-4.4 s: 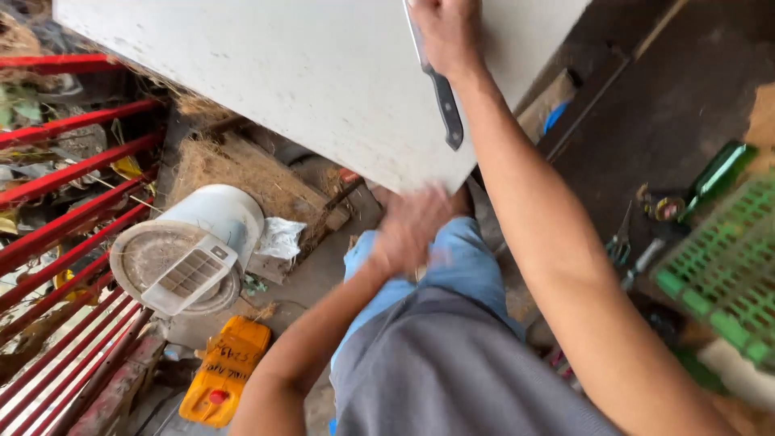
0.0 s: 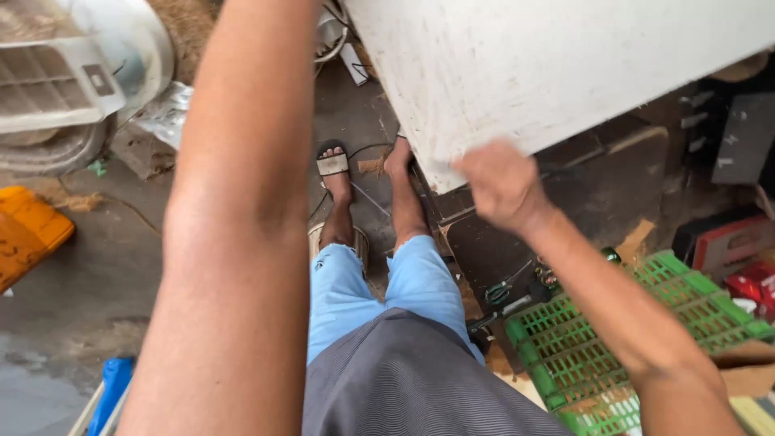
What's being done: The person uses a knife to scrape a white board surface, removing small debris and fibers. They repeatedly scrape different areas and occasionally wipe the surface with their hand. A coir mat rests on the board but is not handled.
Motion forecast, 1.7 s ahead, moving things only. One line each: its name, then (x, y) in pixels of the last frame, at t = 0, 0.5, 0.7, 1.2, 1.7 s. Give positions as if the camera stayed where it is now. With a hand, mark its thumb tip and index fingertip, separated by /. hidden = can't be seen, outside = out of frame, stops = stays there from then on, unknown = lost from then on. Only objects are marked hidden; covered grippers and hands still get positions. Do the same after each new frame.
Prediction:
black-handled knife: hidden (547, 250) (539, 254) (530, 258) (530, 258)
right hand: (468, 166)/(450, 169) (566, 220)/(567, 214) (541, 238)/(541, 234) (614, 194)/(630, 191) outside

